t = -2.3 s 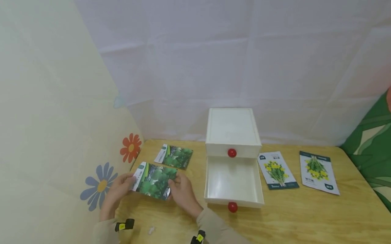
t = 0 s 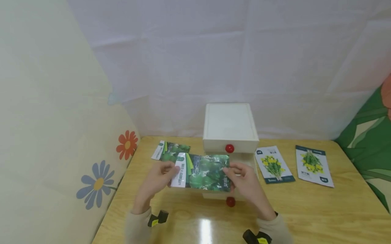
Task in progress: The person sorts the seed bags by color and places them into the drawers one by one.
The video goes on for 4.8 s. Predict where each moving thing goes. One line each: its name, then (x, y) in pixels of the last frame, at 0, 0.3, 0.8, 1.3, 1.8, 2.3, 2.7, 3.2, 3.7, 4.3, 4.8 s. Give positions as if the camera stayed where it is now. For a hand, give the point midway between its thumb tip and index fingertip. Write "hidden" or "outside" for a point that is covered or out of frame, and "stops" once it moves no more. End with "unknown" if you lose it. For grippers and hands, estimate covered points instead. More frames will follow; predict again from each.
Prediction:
green seed packet: (201, 172) (207, 171) (217, 170) (224, 170) (228, 168) (228, 167) (229, 165) (229, 162) (229, 159) stops
left hand: (181, 171) (186, 172) (197, 171) (203, 172) (206, 174) (207, 174) (208, 172) (209, 171) (210, 171) (209, 168) (209, 167)
right hand: (226, 170) (232, 169) (243, 167) (250, 167) (252, 166) (253, 164) (255, 166) stops

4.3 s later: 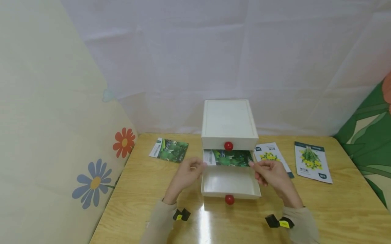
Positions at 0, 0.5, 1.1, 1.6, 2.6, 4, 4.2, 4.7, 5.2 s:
left hand: (208, 166) (208, 165) (208, 164) (207, 165) (182, 154) (160, 149) (160, 149) (159, 152) (158, 154)
right hand: (255, 167) (254, 165) (254, 164) (254, 164) (222, 173) (172, 188) (173, 184) (174, 177) (179, 169)

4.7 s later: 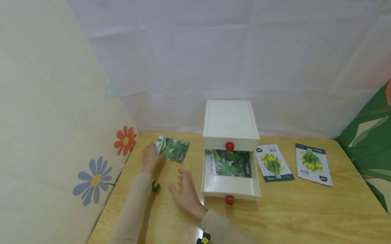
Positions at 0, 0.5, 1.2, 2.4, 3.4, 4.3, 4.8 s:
green seed packet: (171, 149) (171, 149) (170, 157) (163, 161) (153, 156) (167, 156) (181, 157)
left hand: (160, 151) (159, 153) (156, 160) (145, 163) (132, 154) (143, 152) (155, 152)
right hand: (175, 176) (179, 168) (179, 165) (178, 166) (171, 161) (191, 164) (210, 163)

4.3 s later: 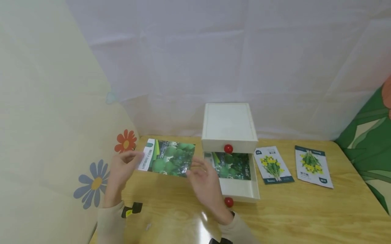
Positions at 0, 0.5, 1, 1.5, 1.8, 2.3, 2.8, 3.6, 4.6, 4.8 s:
green seed packet: (166, 158) (179, 158) (194, 160) (206, 164) (213, 165) (219, 167) (223, 169) (226, 171) stops
left hand: (142, 155) (154, 155) (170, 158) (183, 163) (188, 167) (195, 171) (198, 173) (205, 176) (209, 176) (209, 177)
right hand: (190, 166) (209, 165) (225, 166) (239, 168) (245, 168) (250, 169) (252, 171) (255, 181) (257, 178) (257, 179)

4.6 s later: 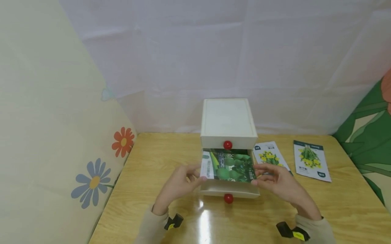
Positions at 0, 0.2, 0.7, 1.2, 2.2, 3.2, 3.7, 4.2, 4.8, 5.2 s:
white drawer with red knob: (229, 187) (229, 187) (229, 187) (229, 187) (229, 187) (229, 187) (229, 187) (230, 180) (233, 177) (231, 174)
left hand: (208, 173) (208, 175) (207, 179) (206, 185) (204, 175) (201, 135) (207, 133) stops
right hand: (257, 175) (257, 175) (256, 175) (255, 183) (246, 195) (236, 207) (230, 204) (227, 201) (228, 195) (228, 192)

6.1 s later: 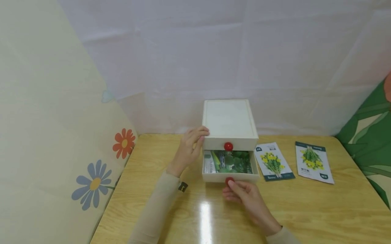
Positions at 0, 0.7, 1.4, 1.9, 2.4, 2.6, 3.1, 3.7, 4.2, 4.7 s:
white drawer with red knob: (230, 171) (229, 168) (229, 166) (229, 164) (229, 162) (229, 161) (228, 159) stops
right hand: (229, 186) (229, 180) (229, 176) (229, 173) (228, 171) (228, 170) (228, 167) (227, 162) stops

